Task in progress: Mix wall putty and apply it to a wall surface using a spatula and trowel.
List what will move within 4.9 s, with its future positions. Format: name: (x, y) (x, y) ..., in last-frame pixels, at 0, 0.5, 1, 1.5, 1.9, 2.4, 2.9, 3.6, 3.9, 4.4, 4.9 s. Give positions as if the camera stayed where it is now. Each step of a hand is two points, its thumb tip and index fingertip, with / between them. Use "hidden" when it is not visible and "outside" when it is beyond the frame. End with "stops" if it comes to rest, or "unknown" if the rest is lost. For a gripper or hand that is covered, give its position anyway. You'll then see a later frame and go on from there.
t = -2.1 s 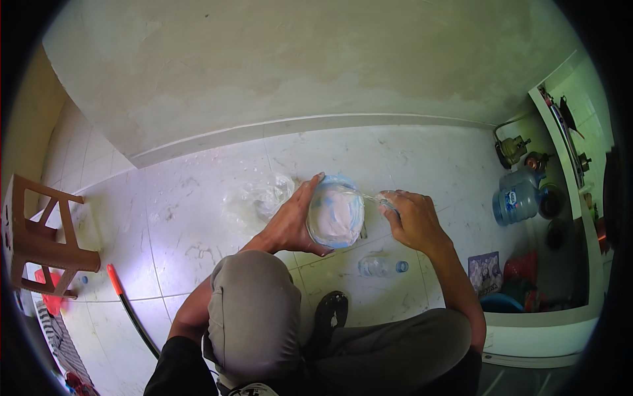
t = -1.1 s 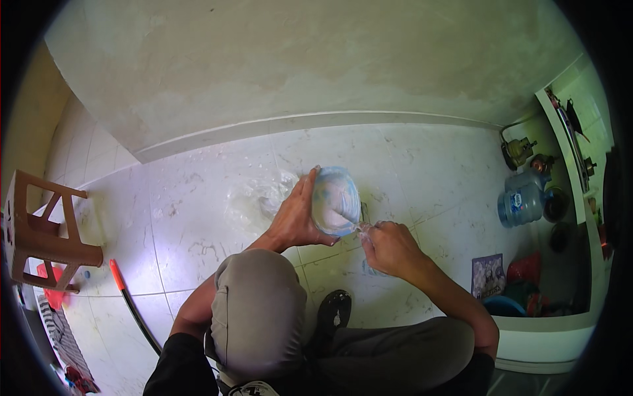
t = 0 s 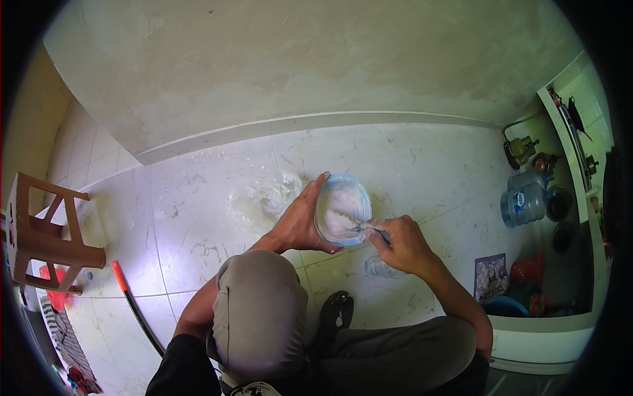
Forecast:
light blue plastic putty container: (343, 210) (343, 210) (346, 224) (345, 217) (339, 211) (341, 211) (342, 214) (340, 210) (342, 209) (339, 210) (345, 219)
putty spatula with grey handle: (362, 226) (363, 205) (360, 209) (362, 207) (364, 213) (357, 233) (361, 212) (361, 220) (358, 231) (361, 227) (362, 211)
left hand: (335, 245)/(322, 170) (337, 246)/(322, 172) (333, 255)/(335, 180) (334, 250)/(328, 175) (330, 245)/(321, 170) (332, 246)/(321, 172) (334, 247)/(321, 173) (332, 244)/(322, 170) (331, 244)/(320, 170) (333, 245)/(320, 171) (333, 252)/(330, 176)
right hand: (370, 232)/(368, 224) (372, 225)/(367, 208) (368, 223)/(363, 209) (382, 225)/(367, 211) (380, 227)/(372, 217) (371, 237)/(364, 226) (371, 227)/(364, 215) (370, 228)/(369, 221) (367, 235)/(361, 224) (377, 235)/(364, 224) (372, 226)/(362, 213)

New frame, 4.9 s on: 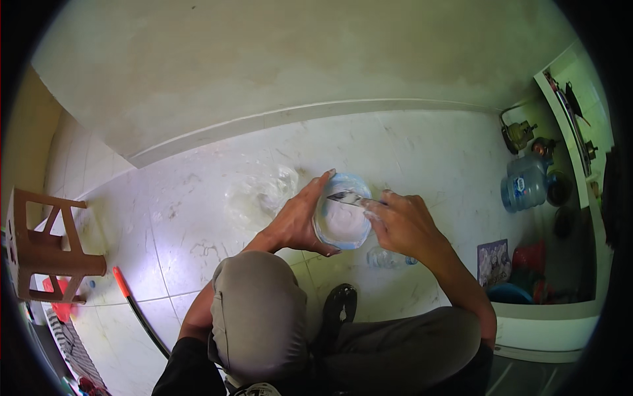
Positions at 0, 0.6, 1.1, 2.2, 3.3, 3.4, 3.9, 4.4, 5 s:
light blue plastic putty container: (343, 212) (331, 200) (327, 204) (338, 208) (334, 199) (333, 200) (335, 205) (337, 224) (337, 232)
putty spatula with grey handle: (361, 202) (362, 213) (386, 224) (373, 236) (365, 196) (367, 191) (376, 191) (363, 211) (374, 207)
left hand: (333, 246)/(326, 168) (326, 235)/(308, 162) (320, 242)/(310, 164) (328, 245)/(321, 165) (329, 239)/(309, 156) (329, 241)/(311, 156) (328, 248)/(317, 159) (323, 262)/(331, 174) (316, 271)/(336, 184)
right hand: (372, 218)/(360, 204) (379, 226)/(368, 217) (407, 230)/(398, 224) (390, 242)/(383, 232) (384, 212)/(370, 200) (384, 208)/(375, 195) (387, 202)/(384, 190) (374, 214)/(367, 202) (386, 215)/(381, 201)

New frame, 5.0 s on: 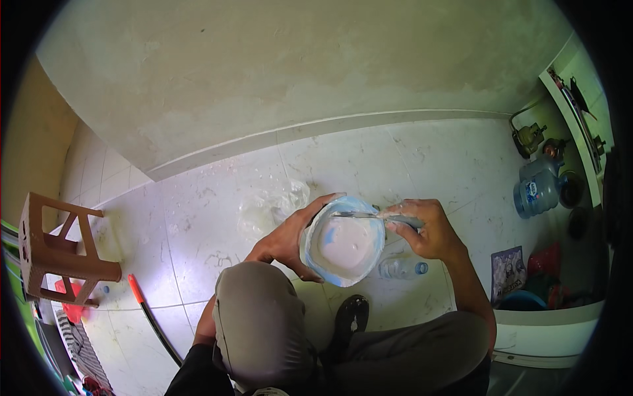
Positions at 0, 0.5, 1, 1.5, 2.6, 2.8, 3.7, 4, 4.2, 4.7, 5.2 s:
light blue plastic putty container: (343, 242) (346, 265) (346, 258) (347, 272) (340, 231) (340, 230) (342, 230) (344, 232) (342, 231) (347, 232) (342, 266)
putty spatula with grey handle: (379, 217) (370, 233) (381, 226) (360, 245) (363, 228) (361, 231) (383, 237) (369, 234) (371, 236) (380, 214) (384, 231)
left hand: (323, 278)/(343, 196) (321, 296)/(356, 223) (322, 291)/(354, 212) (317, 300)/(362, 229) (327, 272)/(333, 185) (326, 269)/(330, 183) (327, 267)/(334, 185) (330, 271)/(338, 186) (329, 270)/(335, 186) (331, 272)/(338, 185) (320, 296)/(357, 225)
right hand: (391, 224)/(385, 211) (380, 238)/(370, 229) (392, 236)/(381, 227) (375, 246)/(363, 236) (373, 236)/(367, 223) (373, 239)/(366, 227) (400, 244)/(392, 232) (379, 243)/(369, 234) (385, 247)/(370, 241) (391, 225)/(383, 217) (399, 229)/(389, 227)

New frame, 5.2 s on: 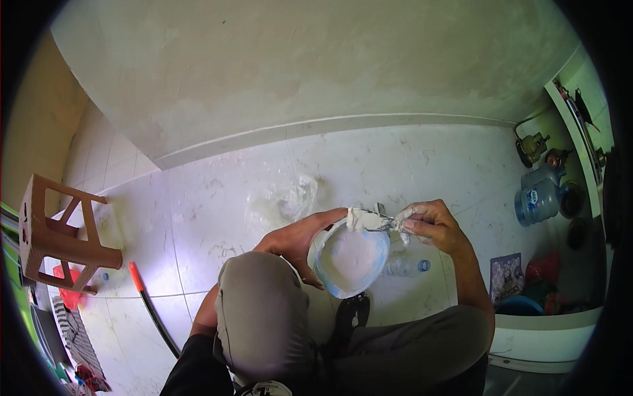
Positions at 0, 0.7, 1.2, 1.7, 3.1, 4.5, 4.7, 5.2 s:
light blue plastic putty container: (349, 255) (349, 237) (344, 219) (344, 216) (350, 241) (337, 205) stops
putty spatula with grey handle: (390, 224) (395, 226) (385, 215) (407, 220) (390, 205) (371, 199) (365, 217) (369, 230)
left hand: (326, 285)/(364, 216) (328, 275)/(357, 196) (326, 259)/(336, 173) (328, 253)/(334, 172) (330, 273)/(360, 196) (334, 247)/(323, 157) (333, 245)/(317, 155) (333, 247)/(325, 158)
right hand: (404, 222)/(395, 220) (405, 236)/(396, 227) (406, 224)/(390, 216) (428, 228)/(411, 221) (401, 209)/(394, 201) (381, 217)/(377, 203) (378, 227)/(370, 213) (388, 235)/(379, 222)

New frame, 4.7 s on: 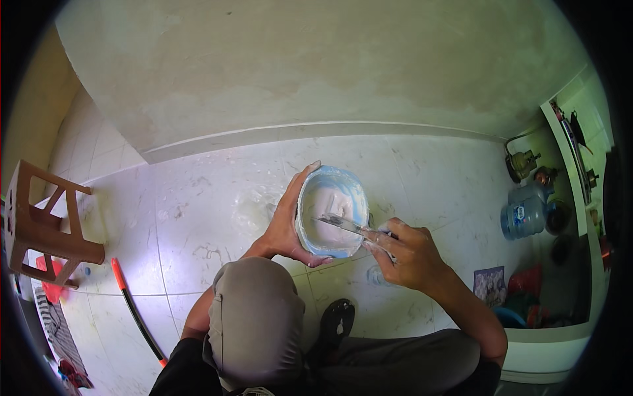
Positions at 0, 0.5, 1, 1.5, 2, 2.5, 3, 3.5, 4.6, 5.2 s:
light blue plastic putty container: (332, 212) (334, 217) (334, 218) (335, 219) (334, 217) (333, 217) (334, 216) (337, 234) (338, 232) (335, 222)
putty spatula with grey handle: (361, 231) (365, 244) (361, 242) (366, 238) (365, 241) (362, 240) (364, 236) (388, 214) (385, 230) (390, 232)
left hand: (326, 257)/(316, 163) (326, 259)/(324, 167) (328, 259)/(329, 170) (329, 260)/(329, 171) (330, 259)/(326, 168) (328, 260)/(324, 167) (330, 258)/(324, 168) (322, 272)/(336, 182) (328, 271)/(343, 185) (330, 264)/(332, 174)
right hand: (374, 241)/(367, 226) (383, 249)/(375, 237) (381, 259)/(370, 242) (387, 251)/(376, 237) (383, 251)/(375, 240) (378, 248)/(372, 238) (377, 248)/(371, 236) (401, 220)/(398, 212) (402, 230)/(400, 225) (403, 235)/(402, 234)

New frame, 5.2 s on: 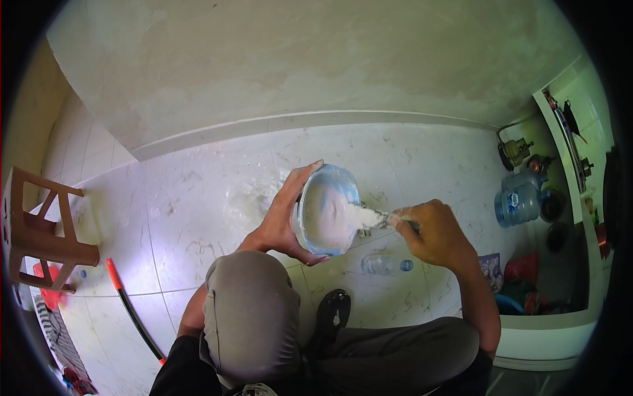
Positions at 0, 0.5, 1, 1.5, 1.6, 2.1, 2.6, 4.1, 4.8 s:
light blue plastic putty container: (326, 210) (326, 202) (326, 202) (333, 218) (334, 226) (332, 222) (331, 214) (329, 209) (329, 207)
putty spatula with grey handle: (383, 219) (367, 225) (362, 207) (381, 217) (390, 206) (377, 213) (368, 213) (359, 225) (363, 216)
left hand: (323, 253)/(322, 161) (328, 245)/(312, 155) (327, 246)/(309, 153) (319, 262)/(326, 168) (316, 266)/(330, 172) (317, 265)/(328, 172) (319, 257)/(317, 162) (322, 253)/(317, 161) (323, 251)/(314, 157)
right hand: (396, 221)/(395, 221) (381, 227)/(376, 226) (371, 231)/(362, 213) (395, 219)/(390, 211) (396, 215)/(393, 205) (389, 223)/(384, 213) (379, 221)/(374, 209) stops

